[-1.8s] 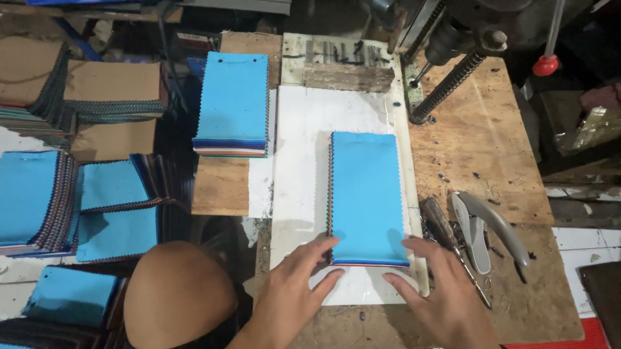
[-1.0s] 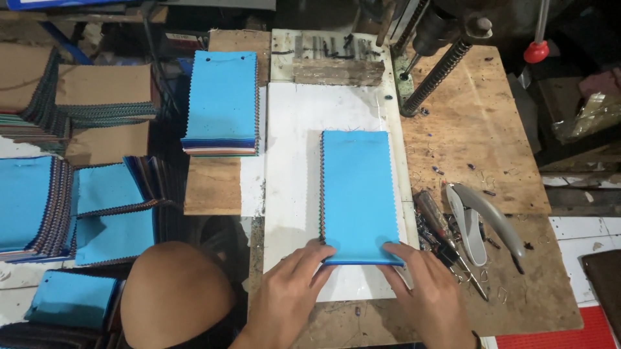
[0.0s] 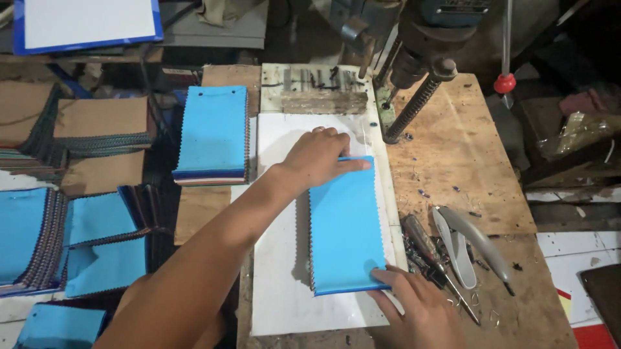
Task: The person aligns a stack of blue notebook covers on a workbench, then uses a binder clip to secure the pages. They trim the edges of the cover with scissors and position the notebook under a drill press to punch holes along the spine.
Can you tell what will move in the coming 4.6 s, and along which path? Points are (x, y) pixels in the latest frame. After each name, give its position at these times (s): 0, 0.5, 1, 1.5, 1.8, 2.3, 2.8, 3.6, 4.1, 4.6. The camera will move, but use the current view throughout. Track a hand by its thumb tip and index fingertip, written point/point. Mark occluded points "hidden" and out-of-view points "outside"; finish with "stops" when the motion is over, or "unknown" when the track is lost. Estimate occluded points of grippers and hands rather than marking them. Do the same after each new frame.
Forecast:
left hand: (369, 165)/(341, 160) (387, 184)/(348, 173) (374, 188)/(361, 154) (378, 172)/(340, 161) (374, 169)/(358, 156) (349, 153)/(346, 158) (329, 223)/(330, 195) (315, 279)/(303, 244) (318, 184)/(298, 163) (316, 189)/(296, 162)
right hand: (372, 290)/(378, 273) (372, 293)/(380, 276) (370, 291)/(378, 274) (370, 285)/(376, 267) (371, 288)/(375, 269) (365, 284)/(363, 262) (379, 290)/(375, 255) (371, 287)/(371, 244) (390, 173)/(378, 158) (368, 179)/(375, 159)

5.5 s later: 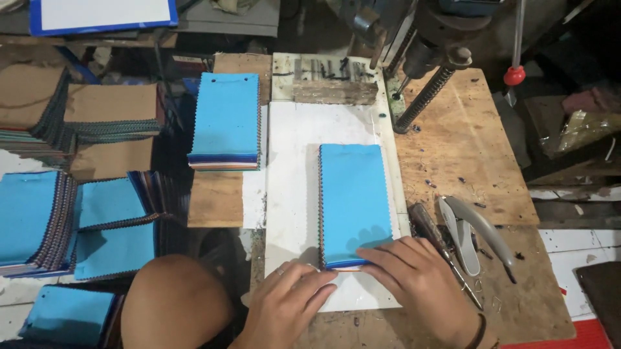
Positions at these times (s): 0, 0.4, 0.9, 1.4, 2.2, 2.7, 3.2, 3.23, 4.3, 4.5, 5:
left hand: (333, 285)/(331, 275) (334, 283)/(330, 270) (323, 290)/(324, 262) (317, 287)/(317, 271) (315, 268)/(323, 287) (323, 259)/(330, 285) (315, 261)/(328, 282) (315, 261)/(330, 279) (332, 258)/(325, 277) (333, 257)/(327, 279) (333, 257)/(325, 283)
right hand: (365, 270)/(360, 250) (364, 264)/(358, 242) (352, 268)/(349, 254) (341, 268)/(345, 255) (346, 265)/(347, 251) (346, 278)/(351, 257) (345, 264)/(348, 252) (347, 264)/(349, 251) (349, 245)/(353, 212) (351, 249)/(348, 207) (409, 208)/(427, 209)

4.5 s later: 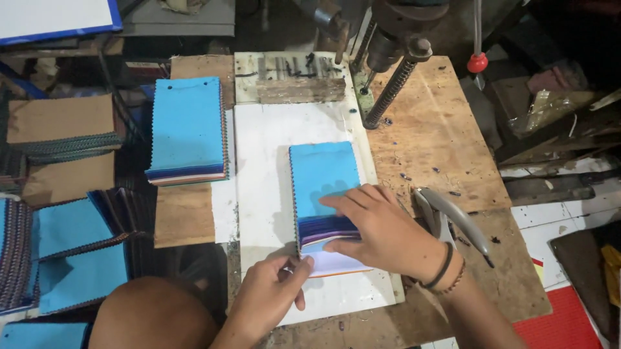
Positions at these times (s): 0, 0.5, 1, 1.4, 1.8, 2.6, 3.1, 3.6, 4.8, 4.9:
blue fabric swatch stack: (327, 207) (331, 205) (331, 202) (333, 205) (334, 207) (334, 211) stops
black binder clip: (414, 263) (414, 263) (383, 281) (333, 294) (332, 296) (313, 304) (313, 302) (313, 301) (328, 291) (336, 286)
left hand: (311, 259)/(307, 283) (311, 259)/(305, 287) (320, 280)/(312, 274) (323, 301)/(309, 272) (320, 301)/(312, 276) (315, 265)/(301, 289) (315, 263)/(296, 292) (317, 265)/(298, 292) (318, 266)/(290, 294) (317, 266)/(289, 296)
right hand: (328, 249)/(322, 207) (383, 203)/(401, 202) (398, 287)/(395, 301) (348, 307)/(348, 304) (336, 311)/(339, 322) (322, 317)/(328, 332) (321, 308)/(327, 333) (322, 308)/(322, 330) (332, 300)/(327, 323) (340, 294)/(335, 322)

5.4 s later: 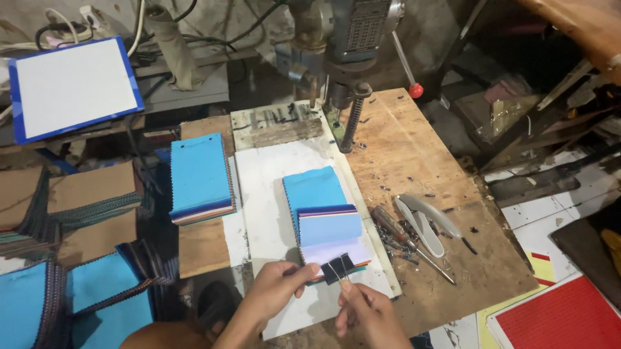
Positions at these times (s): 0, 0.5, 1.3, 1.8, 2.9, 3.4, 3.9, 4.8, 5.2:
black binder clip: (338, 269) (334, 277) (325, 286) (325, 300) (336, 271) (341, 269) (342, 271) hidden hidden
grey plier stapler: (426, 221) (426, 221) (426, 221) (426, 221) (426, 221) (426, 221) (426, 221) (426, 221) (414, 211)
left hand: (318, 264)/(295, 293) (318, 264)/(295, 293) (320, 268)/(298, 297) (319, 264)/(304, 290) (322, 272)/(311, 297) (323, 271)/(309, 298) (326, 251)/(297, 217) (308, 226)/(281, 201) (302, 183)/(300, 173)
right hand: (343, 283)/(340, 309) (340, 293)/(337, 320) (336, 296)/(338, 319) (338, 309)/(341, 332) (343, 282)/(338, 311) (347, 280)/(341, 307) (365, 280)/(363, 299) (350, 220)/(351, 203) (413, 209)/(419, 197)

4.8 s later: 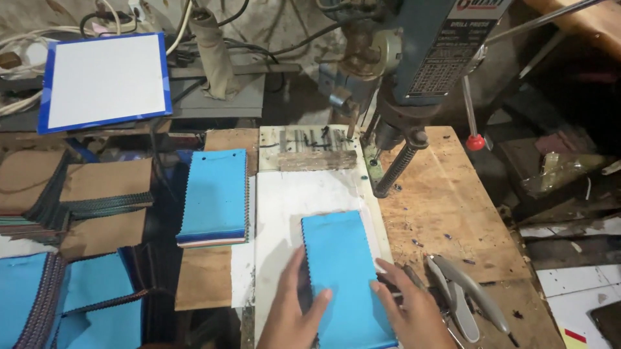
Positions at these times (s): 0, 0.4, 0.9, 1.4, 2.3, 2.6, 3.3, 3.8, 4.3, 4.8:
blue fabric swatch stack: (344, 279) (348, 279) (337, 293) (323, 287) (324, 289) (324, 290) (325, 291) (324, 293) (328, 299) (333, 301)
grey plier stapler: (464, 293) (449, 278) (355, 264) (350, 267) (346, 266) (346, 267) (341, 264) (336, 264) (336, 256) (337, 256)
left hand: (327, 285)/(301, 245) (327, 229)/(327, 214) (319, 256)/(311, 252) (316, 252)/(309, 259) (316, 253)/(313, 255) (316, 250)/(314, 256) (316, 253)/(316, 253) (313, 244)/(316, 250) (317, 247)/(315, 260) (322, 252)/(320, 258)
right hand: (377, 285)/(379, 260) (452, 281)/(459, 264) (351, 276)/(352, 248) (347, 274)/(346, 249) (342, 276)/(345, 251) (343, 278)/(345, 251) (337, 277)/(332, 245) (338, 275)/(331, 248) (343, 267)/(332, 247) (340, 266)/(333, 246)

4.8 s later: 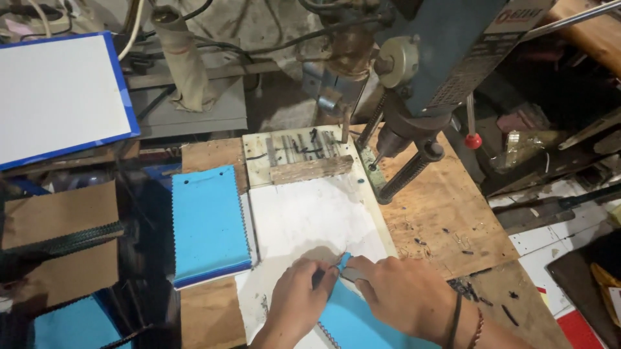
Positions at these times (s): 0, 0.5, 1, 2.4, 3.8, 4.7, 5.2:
blue fabric swatch stack: (354, 320) (347, 316) (346, 316) (374, 323) (359, 327) (354, 320) (357, 306)
grey plier stapler: (357, 276) (356, 288) (356, 291) (490, 305) (490, 305) (490, 305) hidden
left hand: (335, 270)/(332, 275) (332, 271)/(333, 269) (332, 270)/(336, 271) (356, 347)/(286, 314) outside outside outside
right hand: (360, 286)/(347, 262) (359, 298)/(346, 267) (362, 300)/(353, 268) (395, 254)/(394, 227) outside/(417, 309) (430, 308)/(414, 277) (388, 255)/(379, 239)

